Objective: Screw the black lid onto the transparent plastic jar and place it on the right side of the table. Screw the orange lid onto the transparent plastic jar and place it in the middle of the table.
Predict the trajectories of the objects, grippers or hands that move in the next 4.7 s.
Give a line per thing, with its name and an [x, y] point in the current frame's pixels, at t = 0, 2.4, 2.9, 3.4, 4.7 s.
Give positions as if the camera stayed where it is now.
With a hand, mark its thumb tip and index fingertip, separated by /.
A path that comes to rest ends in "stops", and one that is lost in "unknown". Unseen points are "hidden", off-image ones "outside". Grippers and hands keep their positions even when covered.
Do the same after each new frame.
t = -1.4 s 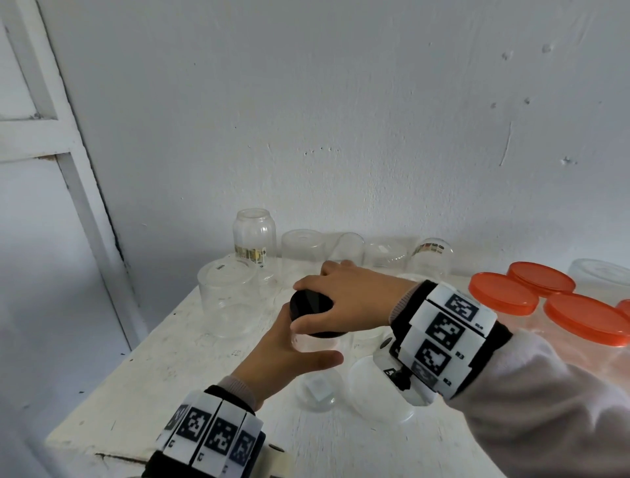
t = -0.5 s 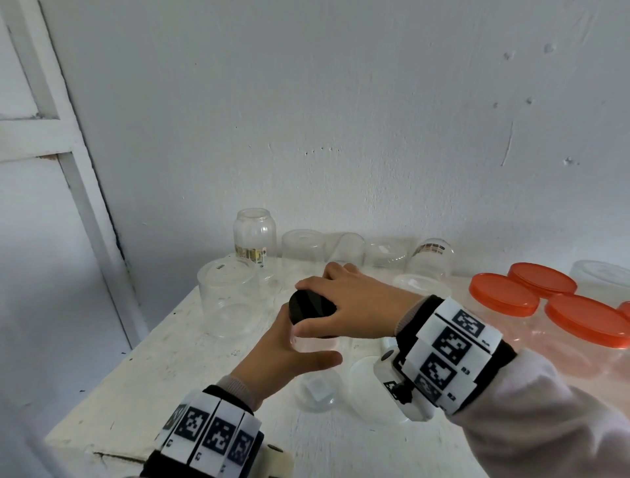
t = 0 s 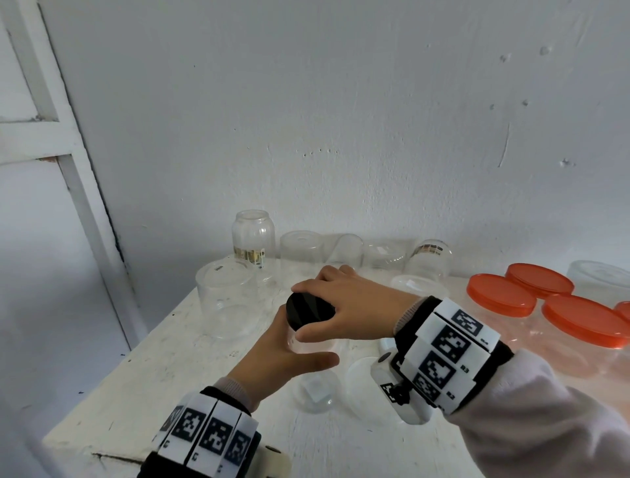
tall clear plastic jar: [316, 371] hidden hidden hidden outside
wide clear plastic tub: [230, 298] [230, 298] hidden hidden [346, 309]

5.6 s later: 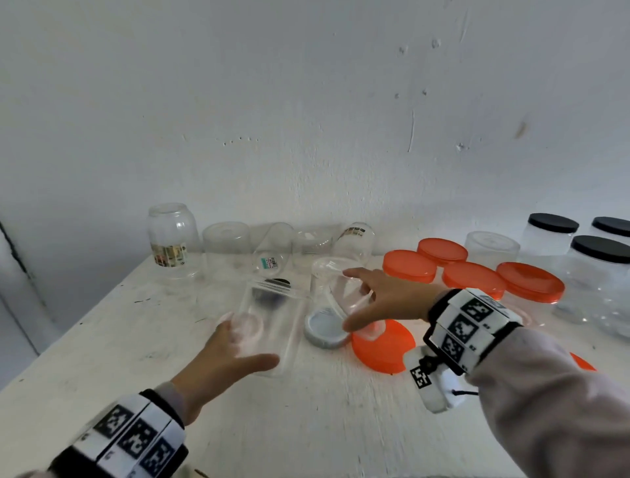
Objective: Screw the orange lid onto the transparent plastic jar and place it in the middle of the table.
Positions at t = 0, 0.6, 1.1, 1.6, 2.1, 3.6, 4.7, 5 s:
wide clear plastic tub: [269, 326] [292, 339] [295, 344] [295, 347] [295, 347] stops
clear plastic lid: [354, 304] [321, 299] [291, 310] stops
left hand: [284, 361]/[248, 315] [300, 380]/[274, 313] [306, 361]/[282, 295] [305, 360]/[286, 296] [306, 360]/[285, 298] [306, 360]/[285, 295] [305, 360]/[279, 300] [305, 363]/[281, 295]
right hand: [340, 328]/[339, 271] [311, 327]/[309, 262] [285, 341]/[259, 292] [266, 345]/[271, 291] [262, 334]/[267, 288] [265, 337]/[265, 283] [261, 332]/[272, 281] [261, 332]/[273, 284]

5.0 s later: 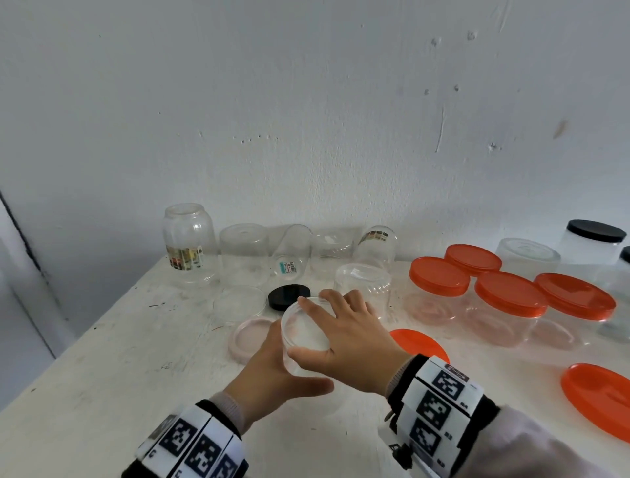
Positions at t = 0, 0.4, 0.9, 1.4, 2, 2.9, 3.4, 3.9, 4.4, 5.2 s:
wide clear plastic tub: [315, 365] [313, 364] [310, 362] [301, 351] [174, 308] [160, 315] stops
clear plastic lid: [316, 328] [316, 328] [317, 331] [308, 324] [175, 279] [163, 287] stops
short clear plastic jar: [363, 288] [363, 288] [363, 288] [365, 291] [373, 287] [423, 298] [477, 320] [495, 325] [451, 359] [449, 383]
orange lid: [419, 348] [419, 348] [419, 348] [419, 348] [419, 348] [419, 348] [443, 359] [446, 336] [487, 317] [506, 351]
left hand: [336, 385]/[307, 307] [338, 386]/[305, 305] [330, 390]/[300, 313] [320, 382]/[292, 308] [209, 319]/[154, 280] [261, 309]/[224, 259] [440, 379]/[396, 318] [443, 351]/[392, 309] [485, 327]/[395, 285] [488, 384]/[428, 302]
right hand: [288, 350]/[298, 295] [289, 354]/[297, 296] [341, 275]/[343, 255] [346, 293]/[363, 256] [365, 302]/[383, 253] [417, 303]/[428, 263] [500, 335]/[485, 303] [530, 340]/[502, 324] [476, 404]/[451, 321] [467, 409]/[442, 329]

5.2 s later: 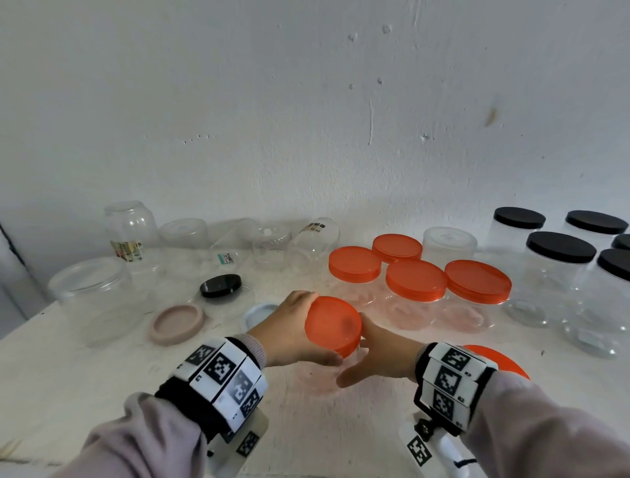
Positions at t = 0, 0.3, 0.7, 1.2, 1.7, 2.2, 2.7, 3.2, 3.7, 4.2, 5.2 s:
orange lid: [333, 326] [327, 327] [321, 332] stops
left hand: [345, 360]/[318, 287] [332, 370]/[297, 287] [322, 378]/[308, 313] stops
right hand: [333, 383]/[341, 313] [344, 373]/[346, 296] [319, 362]/[293, 300] [299, 361]/[305, 292] [307, 368]/[305, 294] [307, 366]/[299, 293] [308, 362]/[298, 298] [301, 360]/[291, 303] [293, 358]/[293, 302] [292, 354]/[294, 301] [295, 360]/[297, 301]

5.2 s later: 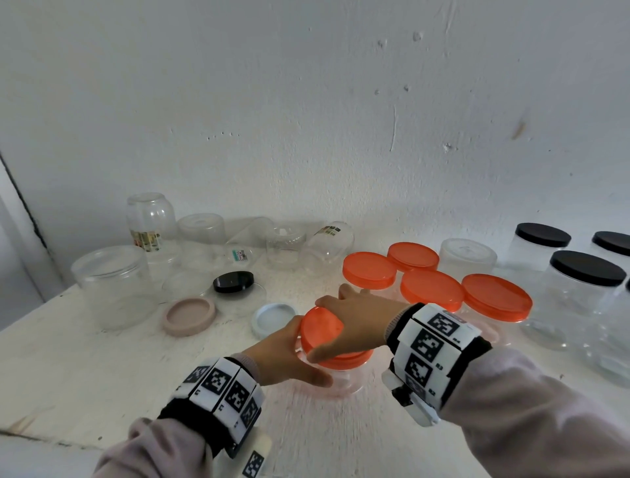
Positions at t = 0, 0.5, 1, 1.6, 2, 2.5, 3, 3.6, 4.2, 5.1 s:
short clear plastic jar: [333, 370] [333, 370] [334, 370] [333, 370] [331, 371] [330, 369] [338, 325] [342, 284] [353, 284] [365, 301]
orange lid: [336, 336] [336, 337] [337, 338] [336, 338] [334, 336] [331, 331] [345, 306] [353, 275] [362, 269] [368, 277]
short clear plastic jar: [285, 245] [285, 245] [285, 245] [285, 245] [285, 245] [285, 245] [285, 245] [282, 234] [284, 225] [304, 285]
orange lid: hidden hidden hidden hidden hidden [515, 389] [515, 389] [515, 389] [515, 389] [501, 401]
left hand: [332, 381]/[319, 318] [330, 382]/[318, 319] [331, 383]/[318, 314] [331, 382]/[317, 315] [332, 381]/[320, 319] [332, 382]/[320, 321] [296, 287]/[296, 263] [304, 239]/[281, 223] [300, 230]/[278, 199] [311, 278]/[285, 253]
right hand: [306, 361]/[310, 302] [307, 361]/[302, 304] [318, 366]/[297, 310] [319, 366]/[300, 308] [305, 357]/[306, 305] [302, 349]/[310, 300] [322, 324]/[332, 280] [334, 295]/[350, 261] [346, 294]/[361, 263] [475, 424]/[473, 353]

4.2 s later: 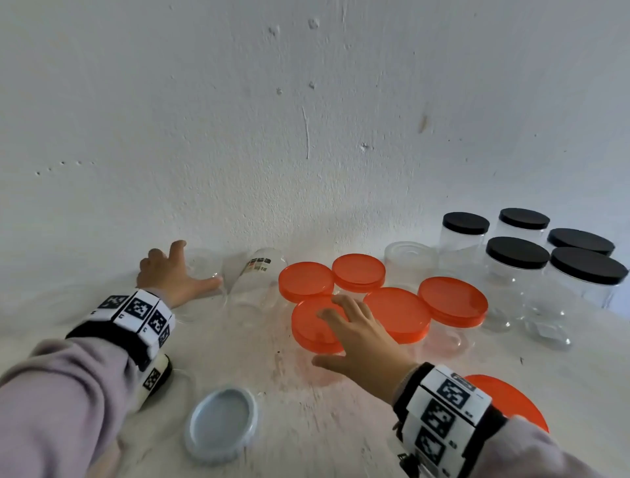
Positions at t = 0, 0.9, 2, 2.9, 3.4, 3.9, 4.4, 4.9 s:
short clear plastic jar: [325, 358] [353, 385] [353, 385] hidden hidden hidden hidden hidden
orange lid: [324, 323] [337, 336] stops
short clear plastic jar: [197, 276] [256, 376] [343, 448] [350, 466] stops
orange lid: [507, 404] [498, 422] [382, 403] [358, 438] stops
left hand: [222, 279]/[179, 243] [273, 385]/[215, 335] outside/[307, 418] outside/[311, 400] stops
right hand: [310, 358]/[315, 307] [492, 469]/[453, 372] [376, 456]/[333, 339] outside/[293, 399] outside/[297, 395] outside/[298, 393] outside/[296, 395] outside/[312, 382]

